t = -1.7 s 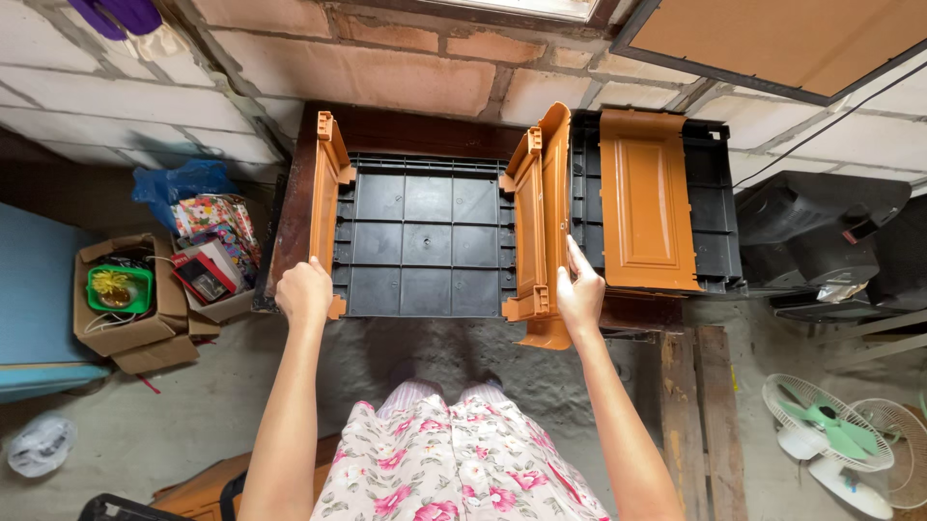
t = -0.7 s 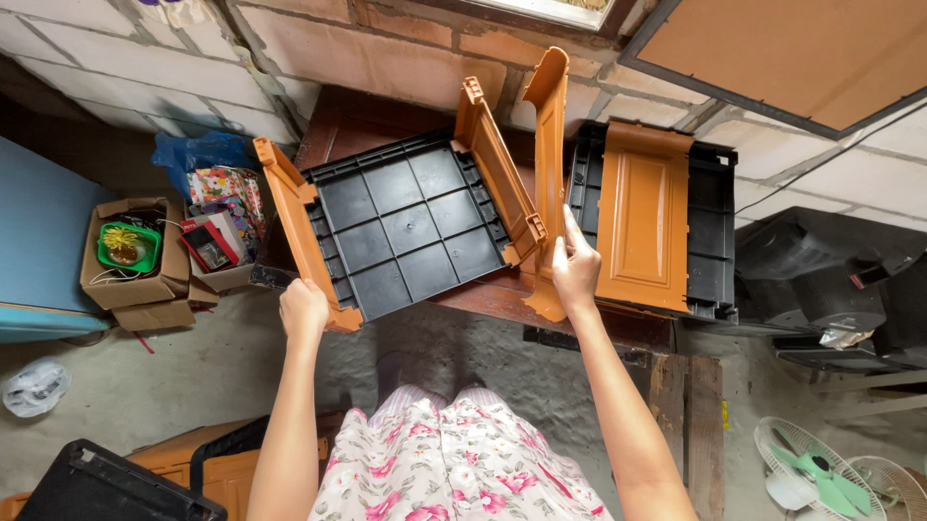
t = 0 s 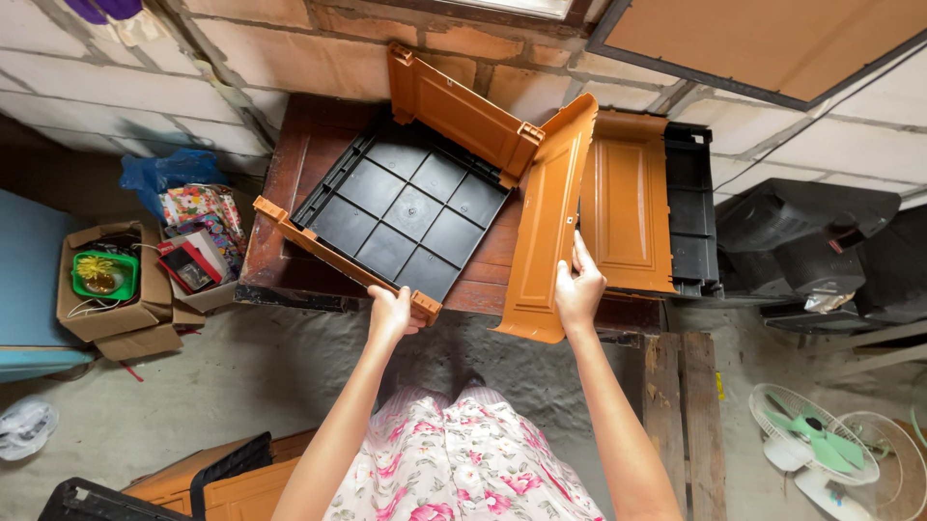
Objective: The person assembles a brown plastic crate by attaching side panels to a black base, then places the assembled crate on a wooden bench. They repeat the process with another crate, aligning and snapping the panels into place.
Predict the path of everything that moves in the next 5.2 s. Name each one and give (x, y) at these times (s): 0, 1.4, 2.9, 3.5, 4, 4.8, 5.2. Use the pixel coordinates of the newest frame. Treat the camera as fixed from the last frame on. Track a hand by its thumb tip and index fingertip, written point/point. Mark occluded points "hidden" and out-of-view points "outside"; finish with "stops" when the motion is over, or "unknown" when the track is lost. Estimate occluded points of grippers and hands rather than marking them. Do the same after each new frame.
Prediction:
black crate base with two brown side panels: (410, 211) (414, 216) (385, 212) (392, 213) (402, 217) (386, 206) (343, 173)
brown plastic panel with curved ends: (550, 221) (504, 241) (484, 201) (488, 202) (490, 202) (485, 200) (469, 188)
left hand: (405, 287)/(386, 294) (433, 304)/(419, 289) (450, 323)/(446, 267) (463, 308)/(454, 288) (463, 309)/(451, 289) (438, 275)/(420, 253) (420, 229)/(400, 214)
right hand: (564, 262)/(579, 230) (514, 271)/(528, 244) (494, 231)/(485, 225) (483, 278)/(473, 250) (481, 309)/(485, 289) (498, 261)/(517, 237) (491, 223)/(509, 198)

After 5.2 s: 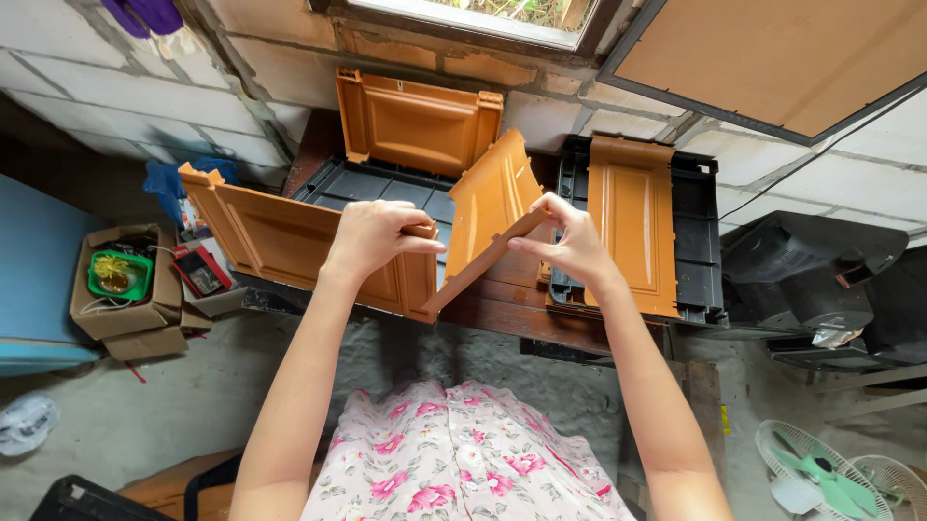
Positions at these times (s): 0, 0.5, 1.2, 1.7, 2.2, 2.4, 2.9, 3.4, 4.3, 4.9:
black crate base with two brown side panels: (369, 191) (332, 196) (342, 189) (368, 180) (382, 153) (384, 148) (412, 120) (459, 122) stops
brown plastic panel with curved ends: (490, 210) (485, 218) (511, 238) (532, 198) (526, 191) (531, 188) (530, 212) (537, 231) (486, 237) (506, 211)
left hand: (441, 248)/(422, 233) (451, 226)/(435, 217) (521, 182)/(488, 184) (521, 133)/(517, 115) (515, 164)/(505, 131) (502, 195)/(501, 146) (512, 183)/(513, 156) (477, 233)/(467, 195) (433, 218)/(427, 186) (454, 245)/(435, 206)
right hand: (510, 245)/(528, 221) (505, 236)/(523, 210) (560, 212)/(555, 199) (574, 153)/(572, 139) (572, 130)/(564, 118) (571, 133)/(559, 122) (571, 173)/(584, 167) (588, 204)/(589, 204) (569, 196)/(568, 216) (591, 190)/(590, 212)

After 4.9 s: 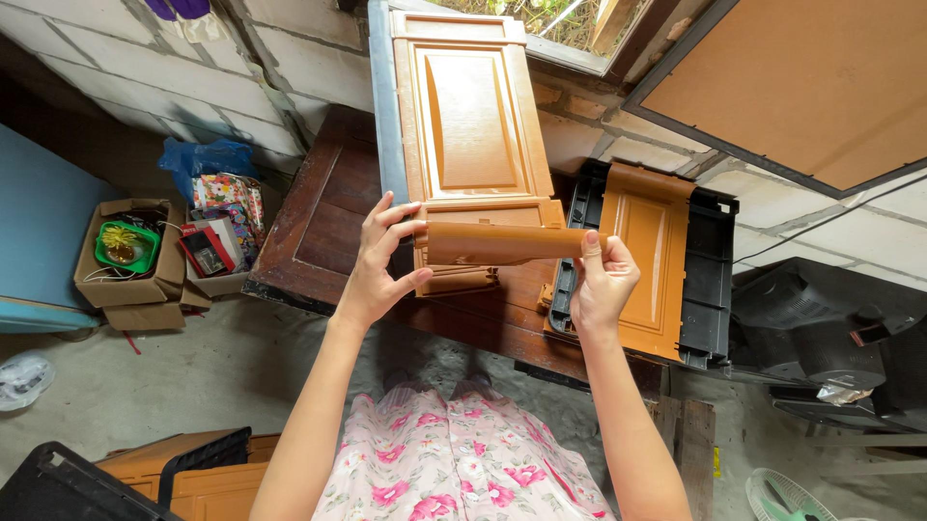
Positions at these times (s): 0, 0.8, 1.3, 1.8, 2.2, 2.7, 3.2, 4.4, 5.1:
brown plastic panel with curved ends: (500, 245) (481, 263) (489, 272) (483, 272) (475, 269) (474, 266) (476, 267) (462, 262) (464, 263)
left hand: (438, 274)/(426, 228) (432, 262)/(430, 239) (434, 258)/(431, 229) (450, 274)/(441, 265) (450, 285)/(442, 256) (445, 284)/(447, 254) (450, 291)/(445, 252) (434, 275)/(425, 249) (448, 274)/(428, 249)
right hand: (593, 236)/(589, 258) (557, 232)/(553, 251) (555, 258)/(564, 244) (481, 293)/(514, 239) (485, 284)/(508, 238) (489, 285)/(506, 247) (494, 285)/(515, 249) (475, 279)/(494, 230) (470, 280)/(490, 228)

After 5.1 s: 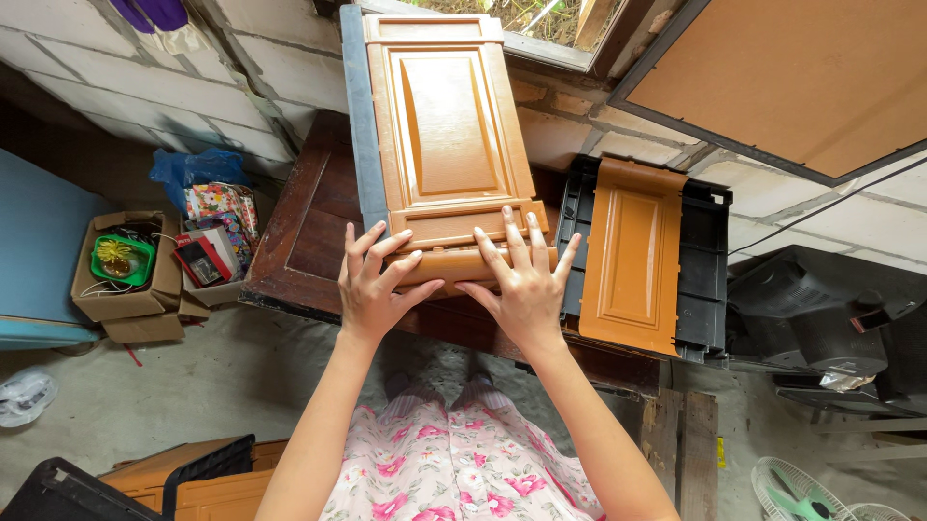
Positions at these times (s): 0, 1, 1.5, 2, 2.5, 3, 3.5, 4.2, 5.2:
black crate base with two brown side panels: (442, 145) (450, 154) (437, 150) (443, 149) (445, 146) (433, 144) (340, 165) (351, 215) (403, 226)
brown plastic panel with curved ends: (453, 268) (473, 277) (463, 277) (461, 269) (484, 270) (496, 267) (455, 261) (426, 259) (414, 252)
left hand: (439, 279)/(417, 256) (442, 275)/(446, 272) (405, 265)/(393, 232) (423, 281)/(393, 233) (434, 261)/(403, 224) (440, 250)/(416, 201) (328, 267)/(290, 233) (305, 308)/(265, 291) (341, 316)/(317, 300)
right hand: (461, 285)/(477, 232) (493, 288)/(506, 264) (490, 298)/(509, 274) (486, 287)/(505, 264) (514, 292)/(526, 260) (520, 295)/(538, 277) (487, 301)/(499, 277) (423, 327)/(422, 300) (366, 321)/(364, 297)

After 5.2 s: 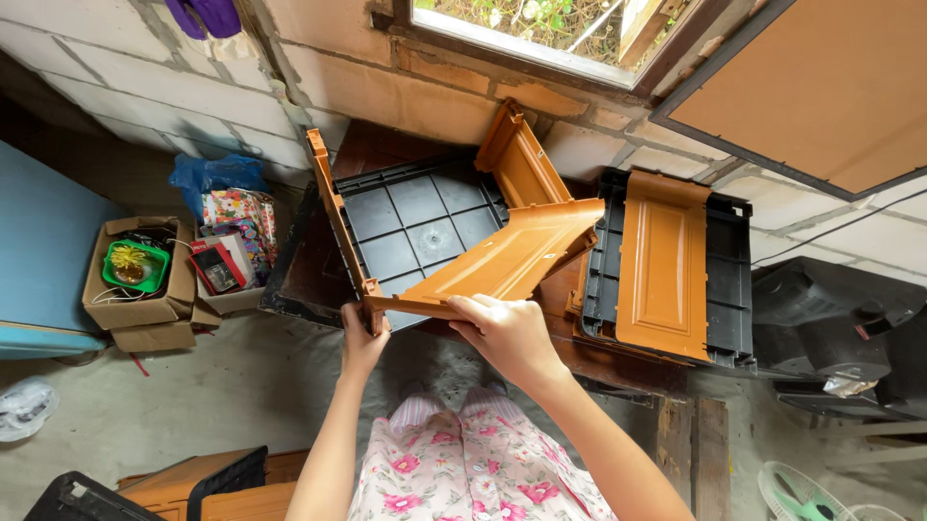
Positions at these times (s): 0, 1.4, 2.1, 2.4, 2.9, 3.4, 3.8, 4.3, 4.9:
brown plastic panel with curved ends: (500, 260) (455, 275) (457, 294) (460, 299) (452, 283) (427, 271) (460, 293) (466, 306) (462, 329)
left hand: (386, 323)/(363, 306) (361, 304)/(361, 299) (331, 297)/(338, 305) (329, 305)/(337, 312) (317, 248)/(323, 251) (285, 215)/(301, 204) (339, 252)/(369, 252) (351, 307)/(360, 304) (365, 374)/(365, 318)
right hand: (451, 326)/(452, 303) (487, 277)/(489, 242) (537, 289)/(535, 258) (545, 280)/(550, 278) (541, 290)/(542, 281) (529, 294)/(529, 283) (561, 307)/(562, 298) (555, 307)/(554, 299) (545, 321)/(541, 312)

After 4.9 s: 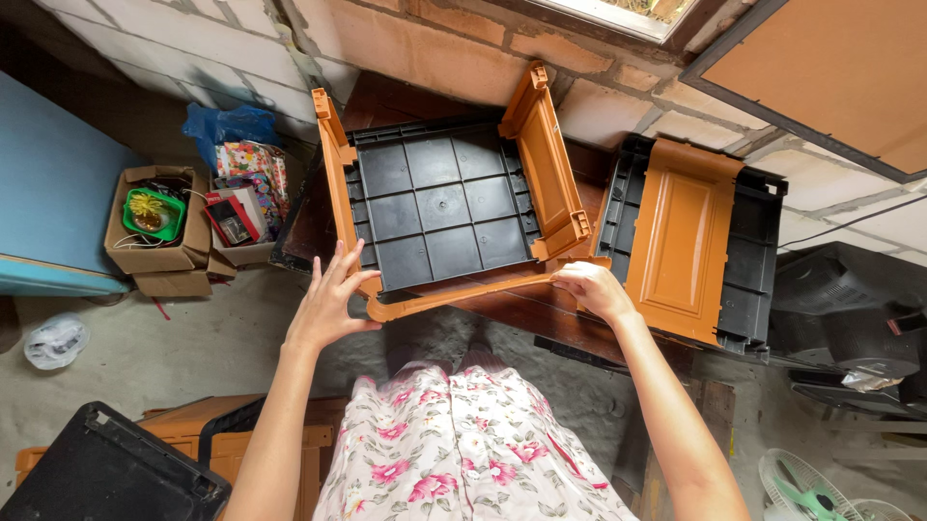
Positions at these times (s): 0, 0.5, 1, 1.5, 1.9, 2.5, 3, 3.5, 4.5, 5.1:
left hand: (377, 331)/(378, 276) (386, 329)/(372, 278) (388, 337)/(376, 290) (387, 326)/(361, 269) (383, 321)/(359, 270) (384, 321)/(362, 304) (382, 321)/(358, 313) (382, 321)/(360, 312) (385, 314)/(355, 272) (384, 313)/(370, 277)

